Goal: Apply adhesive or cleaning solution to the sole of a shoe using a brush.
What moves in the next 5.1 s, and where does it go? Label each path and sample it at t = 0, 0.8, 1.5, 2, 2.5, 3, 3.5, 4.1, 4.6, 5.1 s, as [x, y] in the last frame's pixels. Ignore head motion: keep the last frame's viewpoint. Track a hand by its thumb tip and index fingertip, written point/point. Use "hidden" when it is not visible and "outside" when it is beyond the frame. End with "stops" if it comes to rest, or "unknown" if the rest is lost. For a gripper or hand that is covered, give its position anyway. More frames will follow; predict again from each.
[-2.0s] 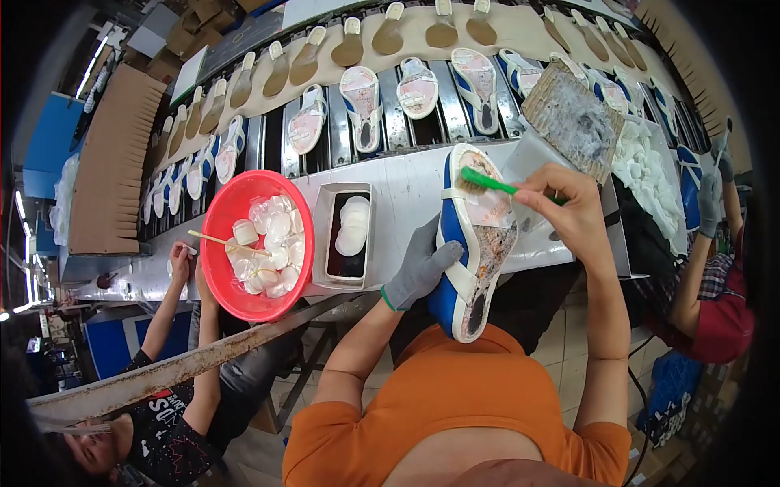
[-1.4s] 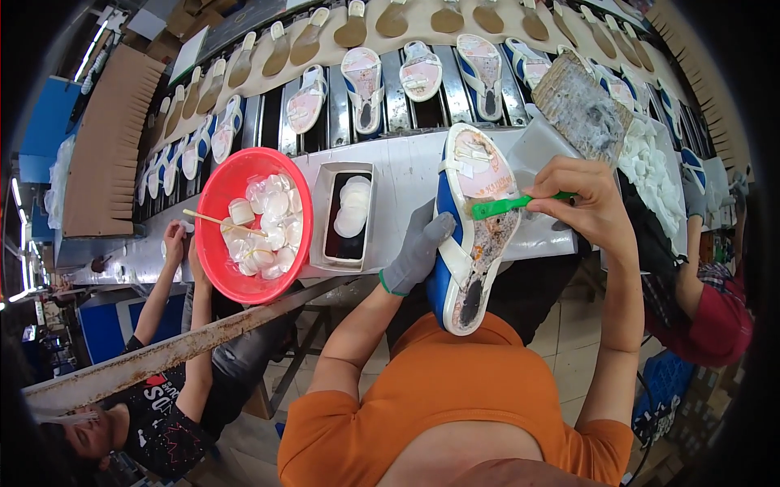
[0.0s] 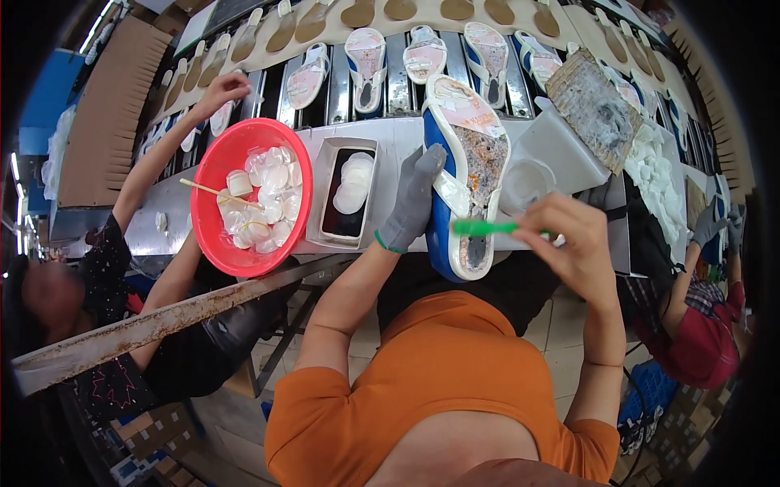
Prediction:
green brush: [494, 228] [475, 297] [502, 161] [514, 159] [532, 126] [490, 265] [672, 154] [676, 154] [713, 164] [666, 126]
blue and white wedge sandal: [467, 177] [438, 172] [458, 182] [468, 188] [467, 193] [450, 173] [415, 174] [433, 181] [444, 168] [444, 168]
white padding strip: hidden hidden hidden hidden hidden hidden hidden hidden [676, 164] [588, 172]
left hand: [436, 147]/[458, 143] [395, 148]/[424, 126] [425, 164]/[437, 138] [433, 164]/[456, 156] [439, 177]/[455, 162] [422, 145]/[440, 137] [385, 154]/[402, 138] [434, 161]/[422, 145] [464, 146]/[447, 102] [560, 196]/[558, 191]
right hand: [521, 238]/[530, 229] [507, 286]/[513, 273] [529, 177]/[534, 169] [536, 174]/[542, 166] [549, 150]/[555, 151] [512, 273]/[521, 264] [647, 171]/[653, 165] [653, 160]/[664, 168] [689, 160]/[688, 166] [617, 146]/[619, 140]

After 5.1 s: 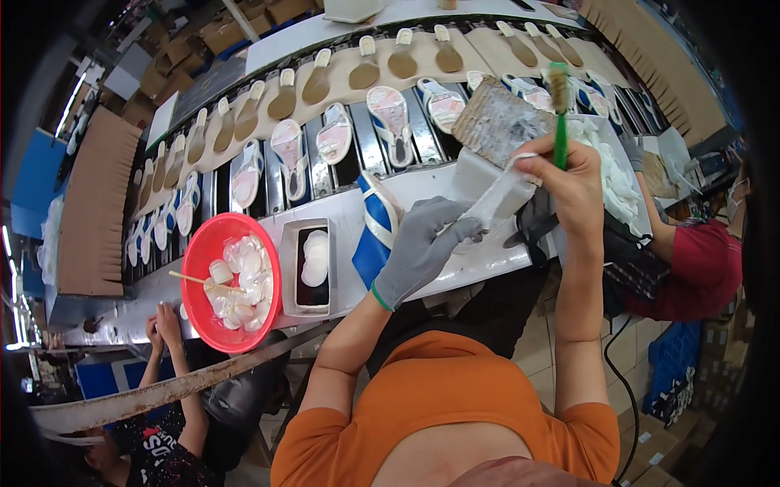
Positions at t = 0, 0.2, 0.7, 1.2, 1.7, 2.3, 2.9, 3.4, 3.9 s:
green brush: [561, 122] [532, 133] [460, 235] [431, 192] [435, 227] [435, 157] [509, 185] [514, 207] [482, 246]
blue and white wedge sandal: [378, 231] [378, 231] [393, 236] [408, 237] [396, 230] [390, 228] [185, 170] [197, 191] [197, 191]
white padding strip: [497, 197] [464, 199] [442, 311] [422, 263] [412, 246] [396, 239] hidden hidden hidden
left hand: [477, 228]/[479, 223] [432, 231]/[427, 213] [381, 220]/[387, 214] [384, 221]/[398, 202] [367, 214]/[386, 196] [361, 203]/[381, 189] [195, 149]/[187, 177] [208, 143]/[214, 149] [296, 158]/[244, 160]
right hand: [516, 163]/[518, 157] [495, 176]/[493, 168] [443, 291]/[451, 280] [425, 238]/[435, 221] [463, 234]/[457, 222] [453, 169]/[455, 158] [521, 212]/[518, 197] [526, 235]/[526, 216] [501, 258]/[499, 249]

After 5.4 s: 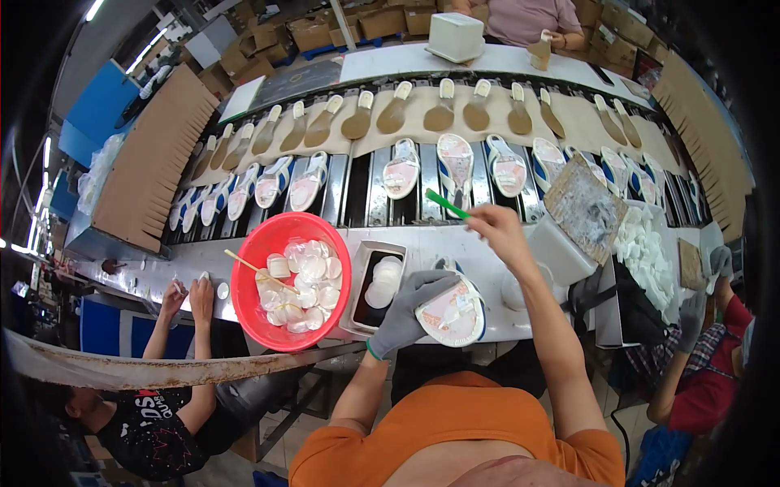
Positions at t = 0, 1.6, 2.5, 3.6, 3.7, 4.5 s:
green brush: [451, 207] [501, 214] [532, 301] [495, 277] [499, 270] [463, 344]
blue and white wedge sandal: [451, 307] [444, 299] [459, 328] [455, 327] [457, 327] [459, 322]
left hand: [449, 317]/[455, 282] [439, 291]/[454, 272] [434, 308]/[460, 292] [457, 324]/[479, 309] [458, 325]/[480, 310] [475, 343]/[488, 325]
right hand: [468, 221]/[467, 219] [514, 245]/[510, 238] [536, 314]/[533, 310] [504, 299]/[507, 296] [506, 290]/[510, 288] [490, 343]/[492, 337]

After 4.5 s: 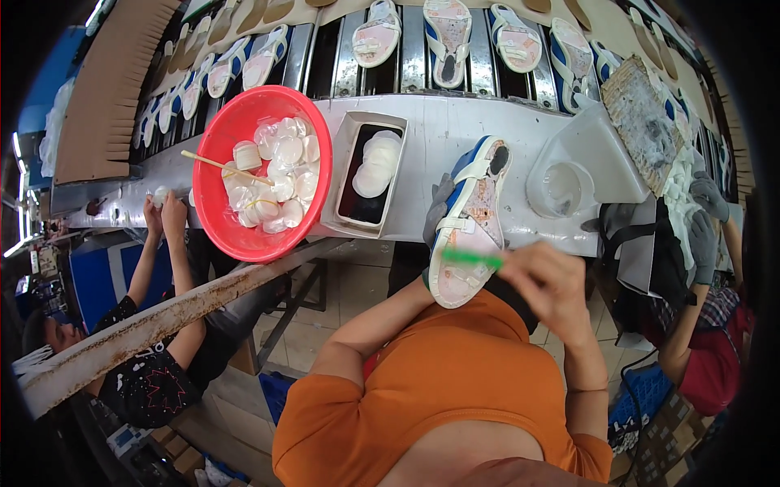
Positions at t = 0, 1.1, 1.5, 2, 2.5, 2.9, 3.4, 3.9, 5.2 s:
green brush: [478, 258] [451, 298] [522, 231] [578, 205] [566, 212] [575, 217] [580, 164] [578, 215] [514, 292]
blue and white wedge sandal: [469, 219] [468, 194] [467, 181] [443, 179] [450, 193] [509, 206] [533, 217] [527, 221] [502, 178]
left hand: [490, 253]/[506, 230] [496, 226]/[493, 190] [479, 231]/[485, 197] [466, 211]/[452, 181] [422, 163]/[454, 157] [484, 178]/[502, 173] [522, 227]/[521, 187] [515, 212]/[522, 185] [476, 154]/[490, 148]
right hand: [512, 261]/[516, 254] [500, 283]/[503, 274] [528, 253]/[532, 241] [577, 230]/[583, 224] [579, 224]/[571, 226] [592, 234]/[594, 223] [600, 193]/[602, 190] [600, 226]/[610, 218] [556, 285]/[564, 275]

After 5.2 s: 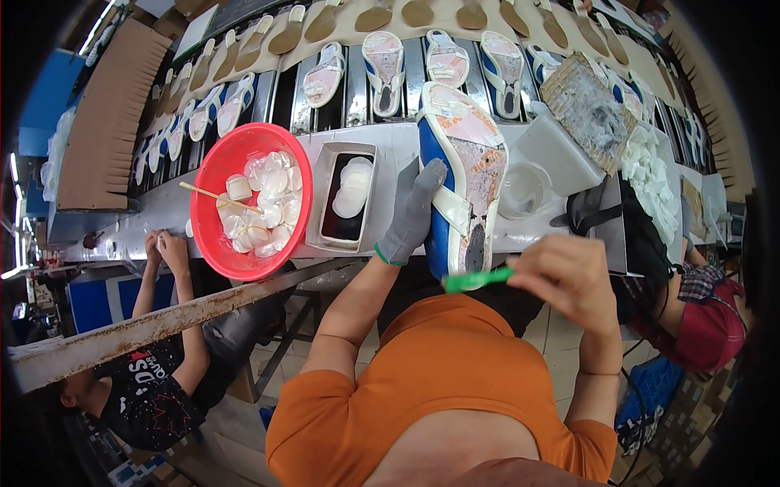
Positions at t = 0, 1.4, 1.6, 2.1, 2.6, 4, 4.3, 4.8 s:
green brush: [483, 279] [532, 153] [534, 141] [528, 157] [523, 165] [635, 129] [659, 148] [696, 165]
blue and white wedge sandal: [463, 183] [434, 175] [455, 185] [470, 184] [465, 186] hidden [432, 181] [467, 174]
left hand: [435, 163]/[451, 159] [386, 181]/[401, 146] [417, 197]/[429, 157] [442, 167]/[459, 150] [434, 173]/[450, 151] unknown
right hand: [521, 267]/[527, 256] [539, 186]/[545, 179] [551, 162]/[558, 157] [549, 169]/[558, 164] [542, 182]/[548, 182] [619, 160]/[623, 145] [641, 165]/[642, 159] [666, 168]/[668, 169]

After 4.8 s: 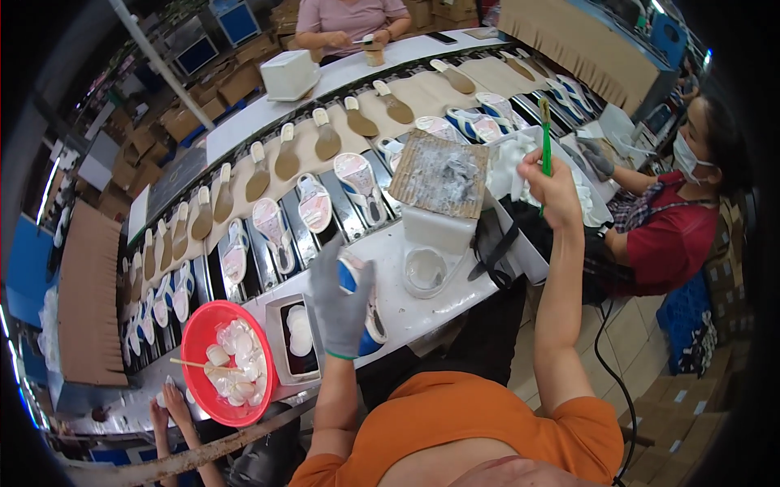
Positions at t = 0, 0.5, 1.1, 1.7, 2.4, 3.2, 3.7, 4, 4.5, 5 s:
green brush: [546, 140] [556, 136] [407, 221] [430, 187] [377, 263] [386, 321] [373, 221] [392, 179] [445, 173] [460, 176]
blue and white wedge sandal: [363, 298] [363, 298] [363, 298] [363, 298] [372, 298] [357, 295] [371, 292] [273, 254] [171, 270] [216, 269]
white padding strip: hidden [541, 165] [422, 272] [406, 253] [386, 326] [372, 302] [379, 311] [268, 238] hidden hidden
left hand: [374, 268]/[343, 239] [425, 259]/[426, 253] [426, 294]/[421, 293] [374, 293]/[357, 280] [350, 292]/[361, 274] [331, 292]/[346, 275] [342, 285]/[352, 269] [245, 254]/[251, 243] [179, 252]/[174, 270] [277, 216]/[242, 224]
right hand: [519, 170]/[524, 168] [532, 162]/[534, 156] [418, 265]/[420, 249] [419, 240]/[421, 236] [382, 301]/[388, 290] [414, 318]/[409, 310] [390, 229]/[388, 220] [414, 201]/[410, 192] [463, 200]/[456, 193] [465, 198]/[457, 193]

